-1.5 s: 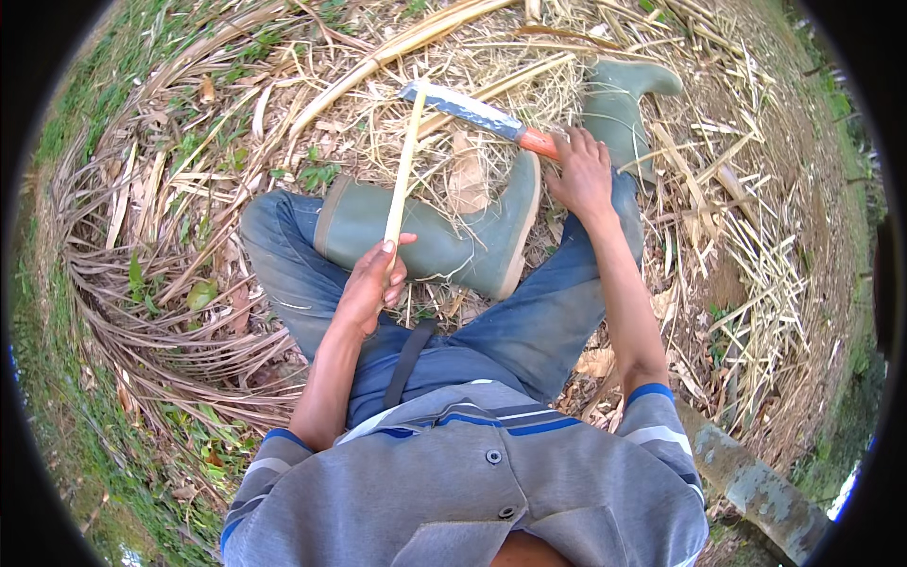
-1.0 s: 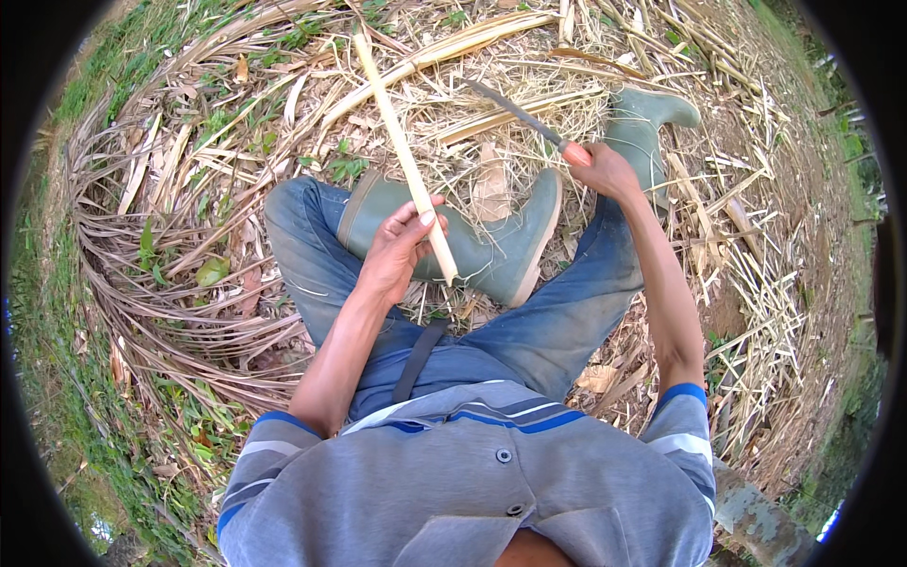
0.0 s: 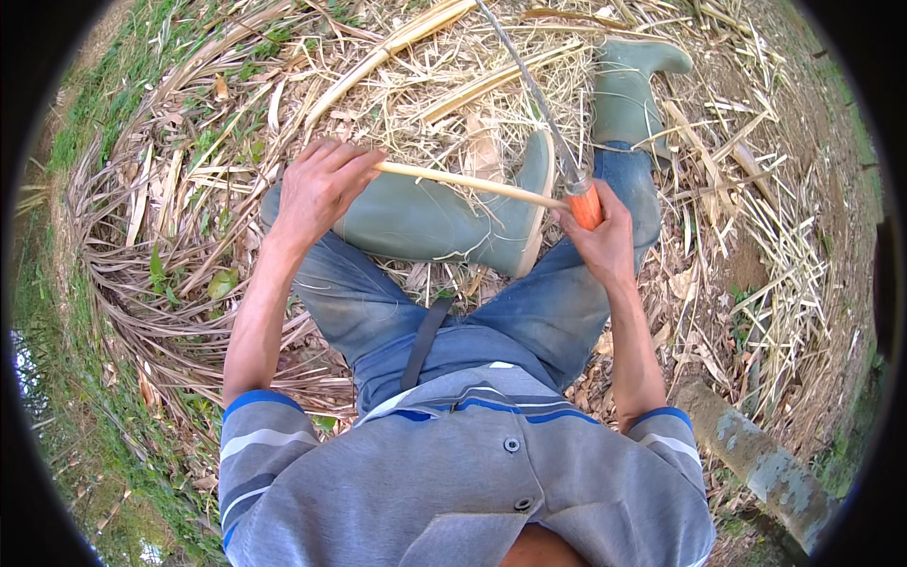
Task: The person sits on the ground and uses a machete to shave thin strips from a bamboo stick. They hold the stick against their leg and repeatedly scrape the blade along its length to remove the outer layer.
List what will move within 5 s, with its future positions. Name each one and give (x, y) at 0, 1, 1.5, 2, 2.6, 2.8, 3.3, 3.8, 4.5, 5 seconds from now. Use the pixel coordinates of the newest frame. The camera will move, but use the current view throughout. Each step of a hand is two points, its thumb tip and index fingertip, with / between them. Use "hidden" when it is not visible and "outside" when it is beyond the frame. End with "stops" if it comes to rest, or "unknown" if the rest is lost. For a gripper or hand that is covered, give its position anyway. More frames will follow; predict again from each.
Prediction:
machete with orange handle: (550, 120) (468, 144) (451, 172) (556, 80) (427, 200) (462, 141) (519, 88) (431, 199) (548, 88) (572, 184)
thin pale bamboo strip: (446, 179) (427, 155) (438, 135) (401, 169) (420, 130) (413, 159) (394, 178) (419, 132) (424, 185) (419, 147)
left hand: (370, 177)/(379, 154) (403, 197)/(419, 196) (392, 225)/(404, 242) (352, 273)/(368, 268) (382, 223)/(404, 241) (380, 236)/(402, 252) (351, 280)/(369, 298) (381, 221)/(401, 241) (363, 291)/(379, 316) (387, 212)/(406, 224)
right hand: (558, 211)/(575, 187) (549, 224)/(552, 189) (535, 206)/(542, 185) (604, 142)/(615, 131) (513, 214)/(522, 195) (542, 172)/(550, 157) (574, 139)/(580, 130) (517, 218)/(522, 199) (600, 146)/(607, 135) (592, 242)/(604, 235)

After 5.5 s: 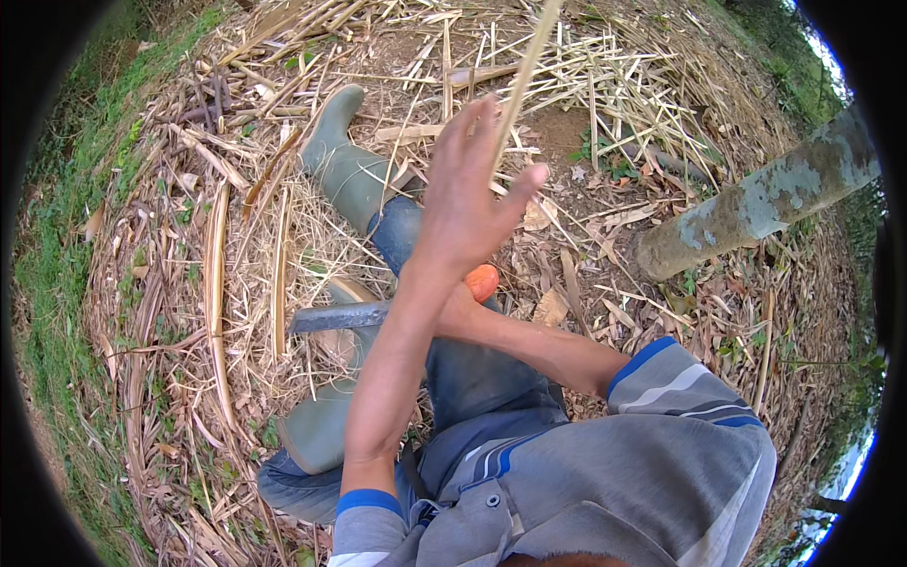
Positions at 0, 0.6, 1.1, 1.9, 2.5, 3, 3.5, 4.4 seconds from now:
machete with orange handle: (361, 315) (378, 291) (397, 240) (383, 235) (236, 300) (156, 377) (166, 397) (182, 374)
tan bamboo stick: (281, 269) (281, 269) (285, 260) (181, 387) (223, 360) (233, 346) (219, 365) (230, 356)
left hand: (536, 170)/(492, 107) (299, 366)/(278, 356) (291, 335)/(272, 325) (239, 379)/(224, 372) (275, 373)/(266, 363) (275, 369)/(266, 360) (276, 377)/(266, 372) (277, 375)/(269, 370)
right hand: (404, 316)/(405, 301) (415, 315)/(426, 294) (426, 288)/(443, 284) (424, 285)/(439, 280) (301, 355)/(305, 320) (211, 410)/(207, 376) (209, 433)/(211, 394) (226, 396)/(222, 362)

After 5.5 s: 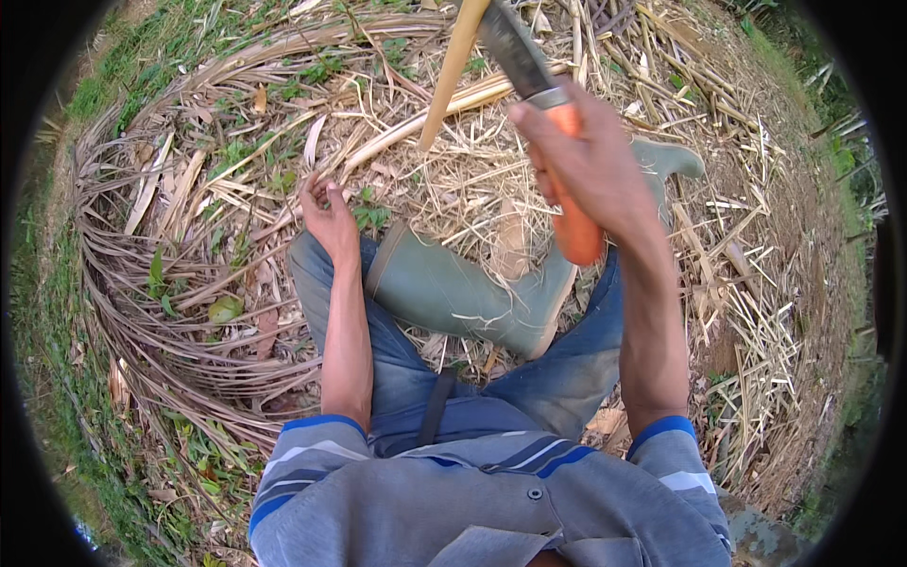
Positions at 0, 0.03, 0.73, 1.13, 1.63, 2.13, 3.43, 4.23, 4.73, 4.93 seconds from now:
machete with orange handle: (527, 71) (497, 93) (488, 144) (511, 143) (479, 171) (511, 229) (452, 218) (439, 240) (481, 242) (484, 246)
tan bamboo stick: (453, 64) (459, 93) (469, 124) (505, 130) (449, 119) (387, 137) (392, 175) (368, 193) (338, 188) (336, 192)
left hand: (335, 187)/(321, 175) (337, 185)/(322, 172) (453, 75)/(437, 47) (525, 94)/(514, 89) (447, 87)/(447, 84) (340, 93)/(342, 90) (350, 168)/(343, 157) (329, 184)/(322, 172) (279, 167)/(279, 168) (277, 174)/(269, 163)
right hand: (506, 136)/(522, 142) (499, 145)/(514, 151) (488, 185)/(489, 181) (515, 192)/(524, 178) (500, 243)/(512, 228) (508, 250)/(511, 263) (478, 278)/(488, 265) (479, 291)/(490, 277) (496, 278)/(506, 280) (492, 277)/(501, 285)

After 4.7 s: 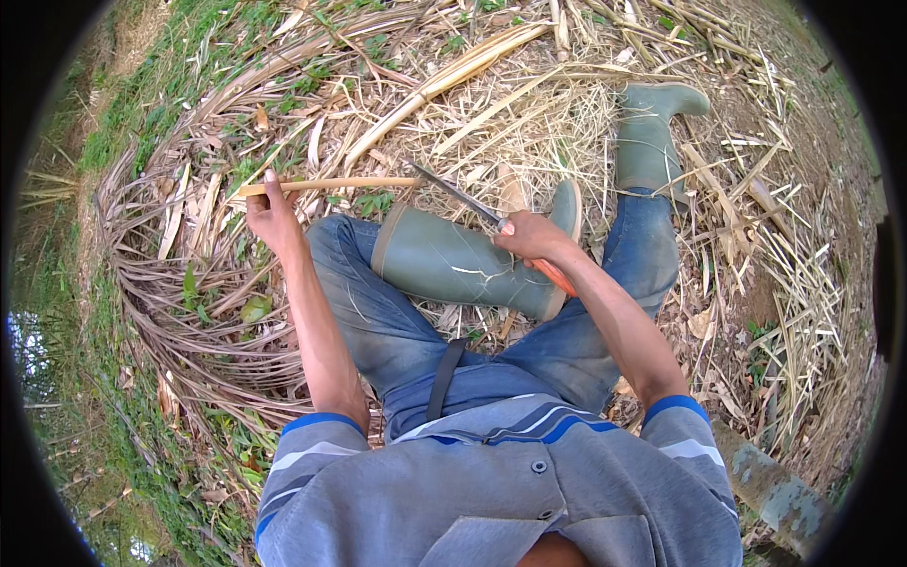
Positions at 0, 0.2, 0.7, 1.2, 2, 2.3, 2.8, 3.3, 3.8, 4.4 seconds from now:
machete with orange handle: (479, 210) (482, 213) (460, 180) (359, 105) (392, 120) (422, 145) (423, 174) (419, 188) (457, 197) (483, 194)
tan bamboo stick: (329, 183) (328, 187) (348, 162) (378, 142) (384, 142) (396, 138) (373, 136) (343, 152) (330, 176) (374, 247)
left hand: (271, 175)/(273, 176) (271, 182)/(264, 174) (309, 146)/(310, 134) (364, 126)/(369, 119) unknown
right hand: (499, 243)/(512, 244) (494, 242)/(507, 250) (488, 236)/(502, 228) (410, 184)/(444, 173) (428, 193)/(464, 184) (443, 197)/(467, 182) (440, 207)/(455, 195) (429, 221)/(446, 211) (466, 225)/(473, 232) (481, 221)/(487, 228)

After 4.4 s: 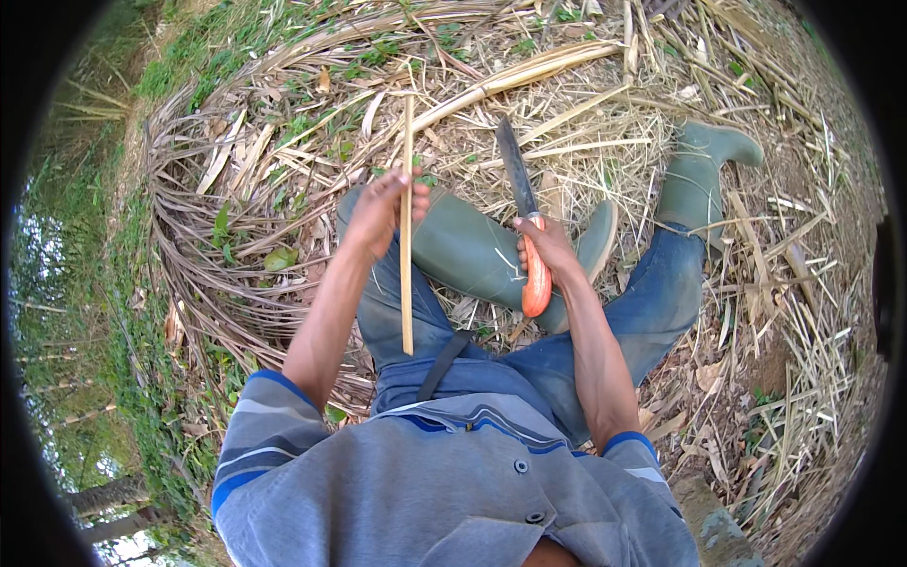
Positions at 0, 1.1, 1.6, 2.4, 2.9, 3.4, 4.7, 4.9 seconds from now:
machete with orange handle: (523, 196) (460, 203) (444, 210) (521, 128) (468, 200) (528, 139) (483, 155) (512, 119)
tan bamboo stick: (407, 224) (489, 140) (472, 135) (455, 171) (479, 149) (461, 180) (466, 167) (465, 166)
left hand: (403, 176)/(420, 173) (457, 198)/(463, 213) (435, 212)/(435, 235) (436, 224)/(438, 204) (445, 228)/(452, 224) (415, 280)/(422, 251) (442, 230)/(451, 221) (417, 263)/(429, 252)
right hand: (515, 222)/(521, 230) (530, 232)/(538, 217) (531, 220)/(533, 207) (576, 193)/(584, 183) (541, 217)/(543, 201) (580, 180)/(582, 174) (549, 199)/(553, 188) (564, 173)/(568, 166)

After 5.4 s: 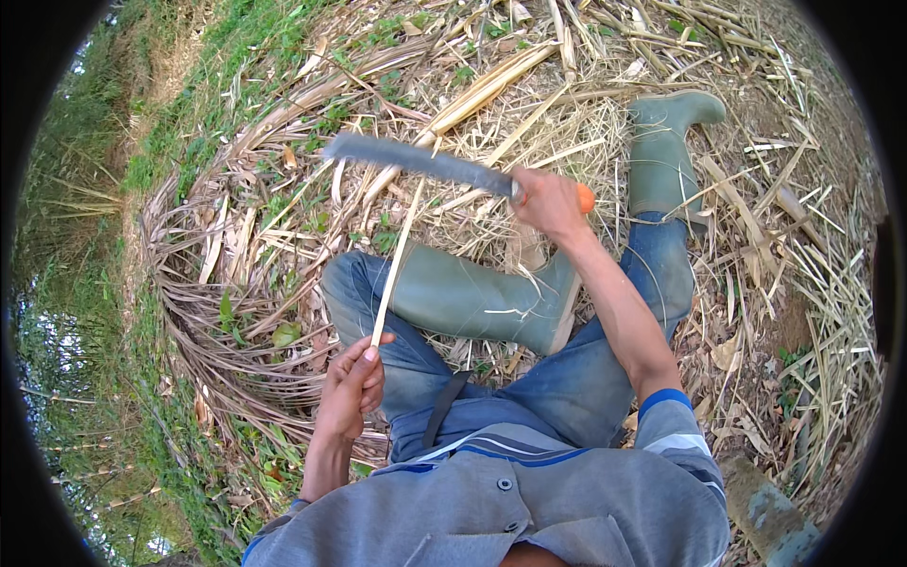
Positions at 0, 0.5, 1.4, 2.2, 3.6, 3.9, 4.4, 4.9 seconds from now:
machete with orange handle: (453, 170) (409, 252) (530, 110) (530, 152) (443, 224) (439, 226) (532, 108) (432, 231)
tan bamboo stick: (401, 244) (403, 206) (354, 242) (413, 196) (422, 215) (407, 243) (365, 285) (389, 254)
left hand: (375, 347)/(391, 338) (389, 283)/(409, 274) (357, 355)/(376, 341) (454, 199)/(457, 193) (411, 259)/(415, 279) (396, 283)/(401, 303) (350, 362)/(357, 384) (373, 316)/(380, 335)
right hand: (521, 190)/(522, 182) (489, 257)/(486, 241) (554, 170)/(563, 157) (509, 205)/(514, 201) (515, 240)/(513, 225) (513, 233)/(510, 219) (565, 165)/(568, 156) (497, 238)/(496, 228)

